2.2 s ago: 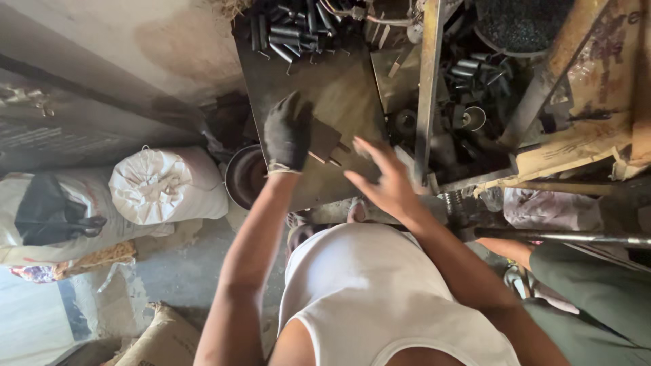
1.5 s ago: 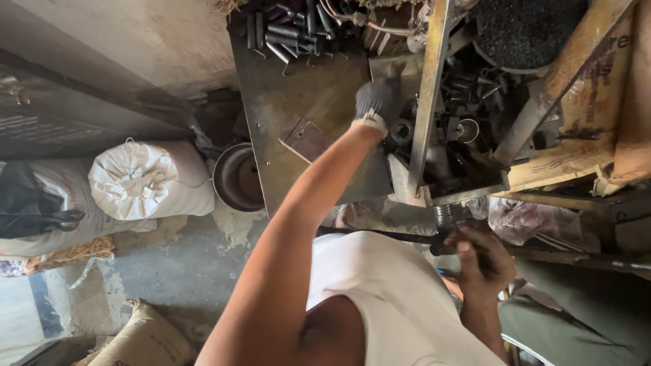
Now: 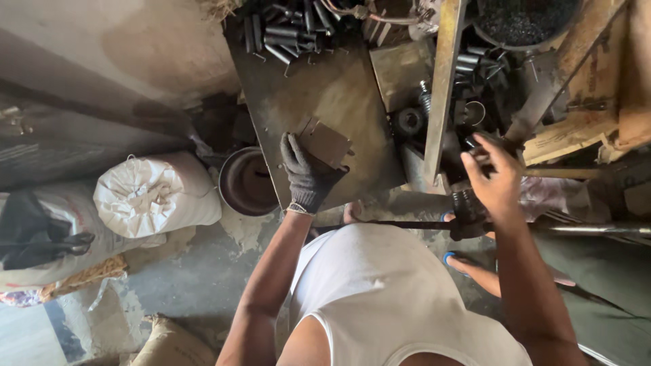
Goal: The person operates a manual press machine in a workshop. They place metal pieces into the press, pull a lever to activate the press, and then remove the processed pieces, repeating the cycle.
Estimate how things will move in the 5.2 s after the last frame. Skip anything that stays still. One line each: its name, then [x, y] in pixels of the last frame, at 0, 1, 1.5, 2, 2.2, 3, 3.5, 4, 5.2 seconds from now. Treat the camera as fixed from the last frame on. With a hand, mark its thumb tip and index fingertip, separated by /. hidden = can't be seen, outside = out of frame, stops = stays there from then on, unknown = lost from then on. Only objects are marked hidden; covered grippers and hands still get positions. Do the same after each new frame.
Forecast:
rectangular metal mold block: [329, 145] [406, 66] [402, 54] [394, 59] [396, 56] [418, 68] stops
clamp screw with long crossbar handle: [466, 227] [466, 227] [466, 227] [466, 227] [466, 227] [472, 214] [420, 211] [449, 211] [423, 224]
left hand: [345, 171]/[292, 134] [407, 84]/[382, 32] [406, 82]/[389, 49] [408, 80]/[390, 52] [411, 78]/[389, 47] [366, 137]/[359, 114] [329, 193]/[324, 176] [376, 266]/[358, 263] [392, 276]/[372, 274]
right hand: [466, 153]/[476, 135] [463, 143]/[475, 133] [458, 64]/[454, 59] [421, 46]/[424, 37] [455, 24]/[456, 24] [558, 239]/[571, 228] [397, 230]/[393, 220] [580, 164]/[555, 161] [536, 70]/[540, 49]

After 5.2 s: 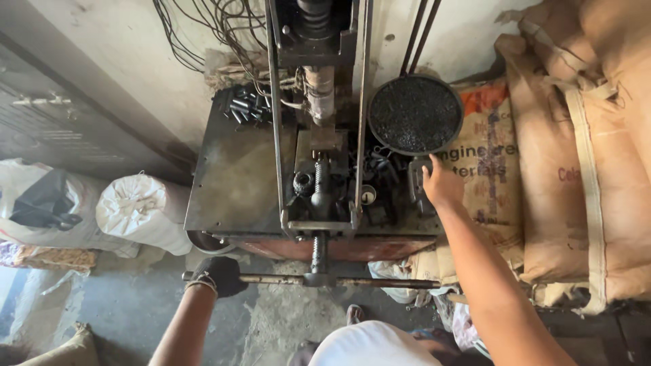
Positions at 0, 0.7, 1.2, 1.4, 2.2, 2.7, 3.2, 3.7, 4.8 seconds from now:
clamp screw with long crossbar handle: [318, 280] [322, 284] [325, 282] [326, 281] [327, 280] [329, 277] [327, 267] [328, 269] [346, 263]
press control lever with black knob: [427, 166] [429, 164] [433, 161] [434, 160] [434, 160] [436, 160] [453, 209] [452, 216] hidden
left hand: [245, 287]/[232, 280] [248, 287]/[237, 283] [251, 282]/[240, 280] [251, 283]/[241, 280] [251, 283]/[242, 279] [256, 278]/[249, 276] [249, 270]/[247, 268] [256, 268]/[254, 263] [248, 257]/[239, 258]
right hand: [423, 168]/[431, 155] [425, 160]/[432, 153] [427, 157]/[434, 150] [428, 157]/[434, 150] [429, 157]/[434, 151] [429, 155]/[432, 151] [438, 185]/[448, 191] [454, 192]/[464, 194] [469, 236]/[453, 243]

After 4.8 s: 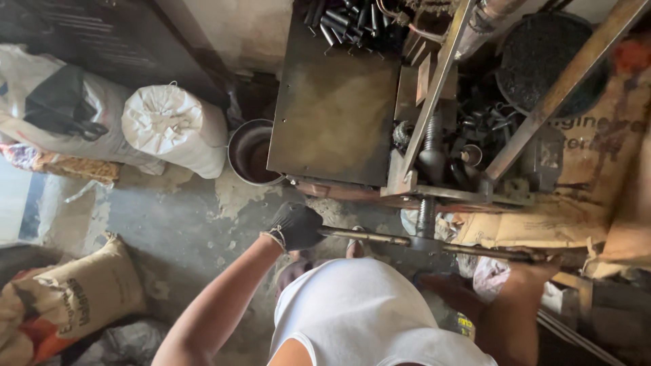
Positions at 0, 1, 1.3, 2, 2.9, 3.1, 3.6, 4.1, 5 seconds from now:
rectangular metal mold block: [439, 81] [439, 81] [439, 81] [452, 86] [339, 128] [336, 128] [360, 130] [359, 143] [326, 113]
metal mold plate with pins: hidden hidden hidden hidden [320, 110] [318, 116] hidden hidden [310, 89]
left hand: [322, 234]/[309, 232] [315, 163]/[320, 156] [315, 165]/[320, 159] [443, 90]/[435, 41] [324, 145]/[320, 93] [315, 139]/[320, 92] [344, 120]/[352, 101] [344, 136]/[356, 117] [322, 60]/[314, 66]
right hand: [577, 234]/[558, 241] [325, 226]/[337, 217] [345, 209]/[353, 204] [470, 88]/[472, 91] [347, 156]/[362, 131] [327, 148]/[346, 106] [336, 147]/[367, 117] [335, 152]/[363, 122] [316, 131]/[342, 101]

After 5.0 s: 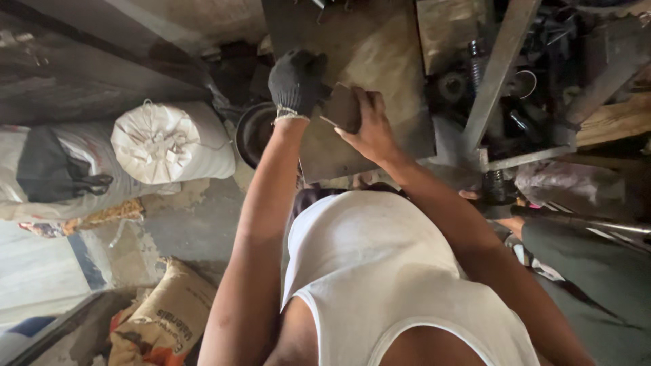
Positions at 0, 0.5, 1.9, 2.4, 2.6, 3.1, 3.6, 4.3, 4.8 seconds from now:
rectangular metal mold block: [343, 108] [373, 129] [376, 124] [383, 118] hidden hidden hidden [380, 127] [383, 124]
metal mold plate with pins: [321, 95] [319, 75] [316, 67] [316, 67] [316, 67] [316, 67] [316, 67] [318, 75] [341, 96]
left hand: [323, 57]/[313, 65] [307, 27]/[299, 31] [317, 120]/[324, 119] [405, 101]/[409, 100] [513, 93]/[511, 84] [560, 54]/[557, 48] [519, 80]/[537, 62] [314, 59]/[305, 41] [340, 87]/[332, 73]
right hand: [341, 133]/[358, 90] [385, 149]/[375, 107] [368, 147]/[378, 100] [359, 147]/[385, 99] [364, 139]/[374, 108] [377, 133]/[363, 117] [368, 142]/[383, 99] [385, 154]/[401, 104] [375, 144]/[400, 109]

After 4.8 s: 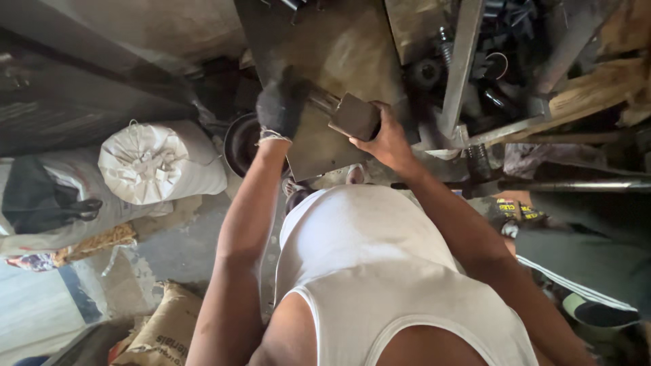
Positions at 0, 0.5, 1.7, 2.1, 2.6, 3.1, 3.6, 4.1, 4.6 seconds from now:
rectangular metal mold block: [356, 117] [345, 117] [419, 29] [433, 15] [432, 15] [445, 14] [461, 11] stops
metal mold plate with pins: [311, 94] [322, 101] hidden hidden hidden hidden hidden hidden hidden
clamp screw with long crossbar handle: [481, 187] [481, 187] [481, 187] [481, 187] [481, 187] [481, 187] [496, 190] [448, 181] [474, 173]
left hand: [308, 85]/[300, 72] [332, 108]/[323, 86] [413, 62]/[373, 21] [437, 50]/outside [446, 40]/[428, 23] [454, 35]/[432, 3] [402, 78]/[393, 48] [347, 153]/[339, 135] [402, 227]/[387, 219]
right hand: [351, 138]/[371, 101] [350, 148]/[371, 97] [466, 7]/[463, 9] [449, 8]/[453, 0] [452, 2]/[449, 6] outside [574, 188]/[579, 179] [485, 176]/[489, 173] [464, 213]/[450, 205]

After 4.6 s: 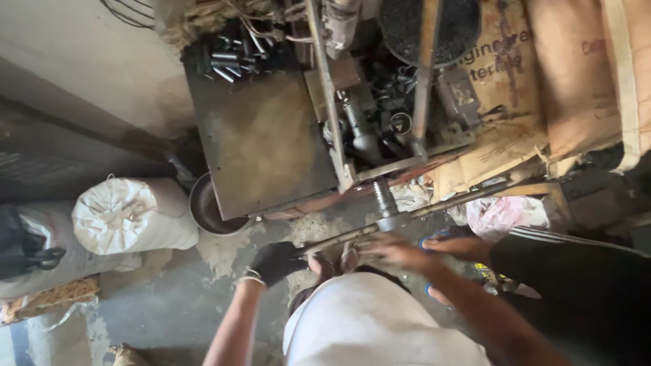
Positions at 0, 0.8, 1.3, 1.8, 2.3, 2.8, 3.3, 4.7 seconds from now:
clamp screw with long crossbar handle: [392, 221] [371, 230] [361, 229] [365, 229] [370, 236] [374, 237] [377, 238] [377, 230]
press control lever with black knob: hidden hidden [466, 103] [445, 87] [446, 87] [447, 85] [448, 81] [452, 82]
left hand: [304, 264]/[295, 257] [305, 268]/[293, 266] [308, 265]/[294, 268] [311, 269]/[298, 272] [311, 274]/[300, 276] [313, 270]/[303, 273] [316, 269]/[306, 272] [313, 265]/[305, 266]
right hand: [375, 256]/[364, 248] [467, 177]/[453, 179] [462, 98]/[464, 87] [440, 87]/[441, 81] [440, 85]/[441, 82] [440, 82]/[441, 78] [442, 80]/[442, 71] [444, 77]/[443, 71]

